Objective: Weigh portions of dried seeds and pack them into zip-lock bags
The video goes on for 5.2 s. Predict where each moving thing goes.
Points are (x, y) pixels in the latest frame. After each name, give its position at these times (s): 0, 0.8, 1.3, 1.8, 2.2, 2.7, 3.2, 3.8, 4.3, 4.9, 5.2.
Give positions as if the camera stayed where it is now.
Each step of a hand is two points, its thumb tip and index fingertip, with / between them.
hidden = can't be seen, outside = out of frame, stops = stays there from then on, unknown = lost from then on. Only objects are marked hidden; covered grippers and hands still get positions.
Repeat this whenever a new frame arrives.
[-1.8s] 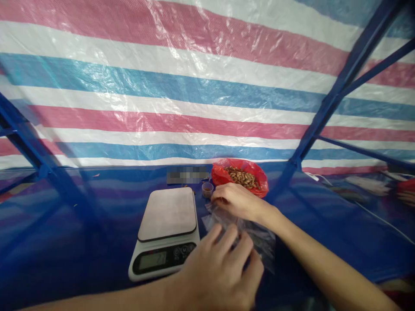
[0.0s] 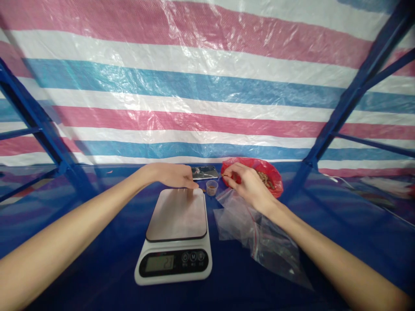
small clear plastic cup: (211, 187) (212, 186) (212, 186) (211, 176) (212, 180) (212, 185) stops
left hand: (199, 190)/(182, 193) (194, 196)/(180, 199) (193, 187)/(185, 193) (192, 172)/(184, 173) (190, 168)/(182, 165) (203, 173)/(198, 183) (170, 172)/(175, 176) (175, 176)/(181, 181) (174, 176)/(180, 181) (177, 180)/(180, 188) (182, 185)/(188, 188)
right hand: (226, 177)/(225, 180) (204, 192)/(200, 190) (212, 178)/(209, 178) (207, 177)/(203, 179) (197, 180)/(197, 181) (218, 175)/(212, 175) (247, 176)/(242, 172) (245, 161)/(239, 160) (208, 178)/(204, 178) stops

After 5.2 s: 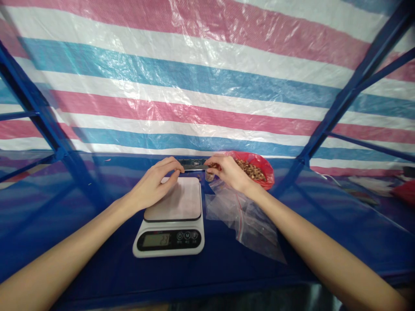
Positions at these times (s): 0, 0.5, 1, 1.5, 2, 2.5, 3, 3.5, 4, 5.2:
left hand: (180, 172)/(185, 176) (180, 170)/(186, 174) (178, 170)/(186, 174) (179, 170)/(189, 172) (170, 162)/(178, 169) (163, 158)/(171, 165) (159, 156)/(168, 159) (160, 157)/(168, 160) (161, 158)/(169, 162) (164, 161)/(171, 163)
right hand: (207, 169)/(204, 168) (205, 170)/(199, 166) (213, 192)/(216, 190) (213, 165)/(210, 163) (218, 177)/(217, 180) (207, 166)/(200, 167) (189, 172)/(187, 178) (199, 157)/(194, 161) (228, 154)/(222, 157) (233, 151)/(229, 152)

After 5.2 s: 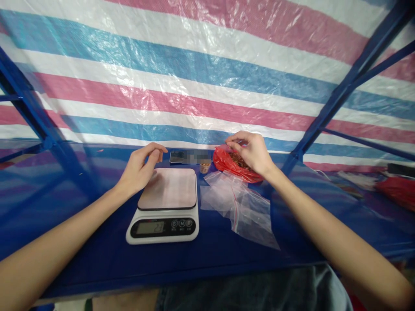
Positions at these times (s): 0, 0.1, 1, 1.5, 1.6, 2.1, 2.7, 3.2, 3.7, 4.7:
left hand: (158, 151)/(166, 154) (158, 151)/(166, 154) (161, 151)/(169, 155) (171, 162)/(177, 162) (171, 165)/(179, 164) (183, 173)/(189, 172) (190, 185)/(197, 171) stops
right hand: (229, 143)/(225, 144) (214, 148)/(210, 150) (202, 159)/(200, 163) (215, 156)/(200, 156) (225, 152)/(209, 148) (241, 155)/(235, 157) (239, 162)/(231, 159) (237, 162)/(230, 163) (236, 163)/(226, 159) (237, 158)/(235, 158)

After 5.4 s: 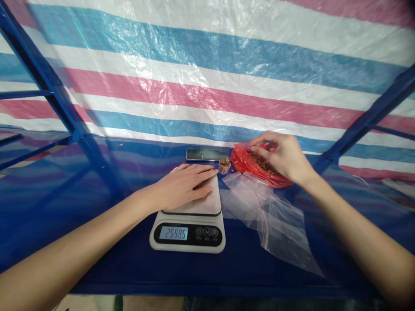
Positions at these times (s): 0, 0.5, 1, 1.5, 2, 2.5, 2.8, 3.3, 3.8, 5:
right hand: (252, 147)/(250, 147) (222, 158)/(221, 159) (223, 160)/(220, 161) (228, 155)/(222, 157) (228, 172)/(229, 172) (228, 172)/(226, 175) (227, 171)/(226, 170) (231, 170)/(225, 173) (236, 166)/(228, 170) (230, 154)/(227, 157)

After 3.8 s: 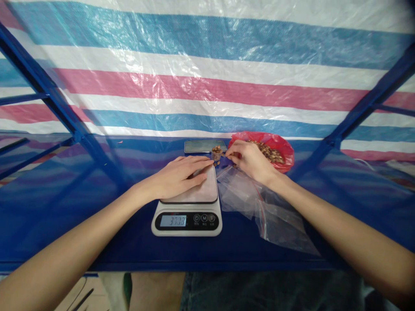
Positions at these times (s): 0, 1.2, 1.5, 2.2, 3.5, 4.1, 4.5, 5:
right hand: (232, 156)/(225, 160) (225, 145)/(222, 148) (222, 146)/(219, 149) (217, 148)/(215, 150) (216, 165)/(212, 170) (219, 149)/(216, 151) (213, 148)/(208, 149) (228, 141)/(220, 142)

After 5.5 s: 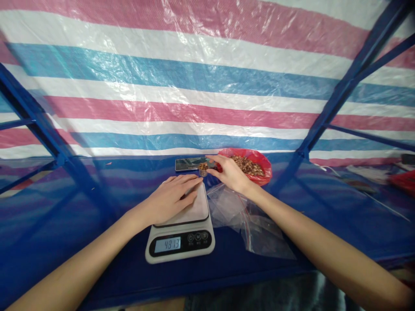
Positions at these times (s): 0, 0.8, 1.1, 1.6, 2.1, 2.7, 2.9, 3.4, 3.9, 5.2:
left hand: (198, 192)/(204, 180) (165, 160)/(174, 159) (169, 163)/(176, 162) (170, 167)/(177, 169) (172, 167)/(178, 170) (171, 168)/(177, 170) (170, 168)/(177, 171) (172, 171)/(179, 173) stops
right hand: (208, 169)/(204, 156) (201, 175)/(202, 153) (201, 174)/(201, 153) (203, 174)/(205, 158) (201, 170)/(200, 169) (210, 158)/(209, 160) (234, 150)/(232, 152) (208, 167)/(205, 164) (236, 155)/(232, 156) (209, 236)/(216, 241)

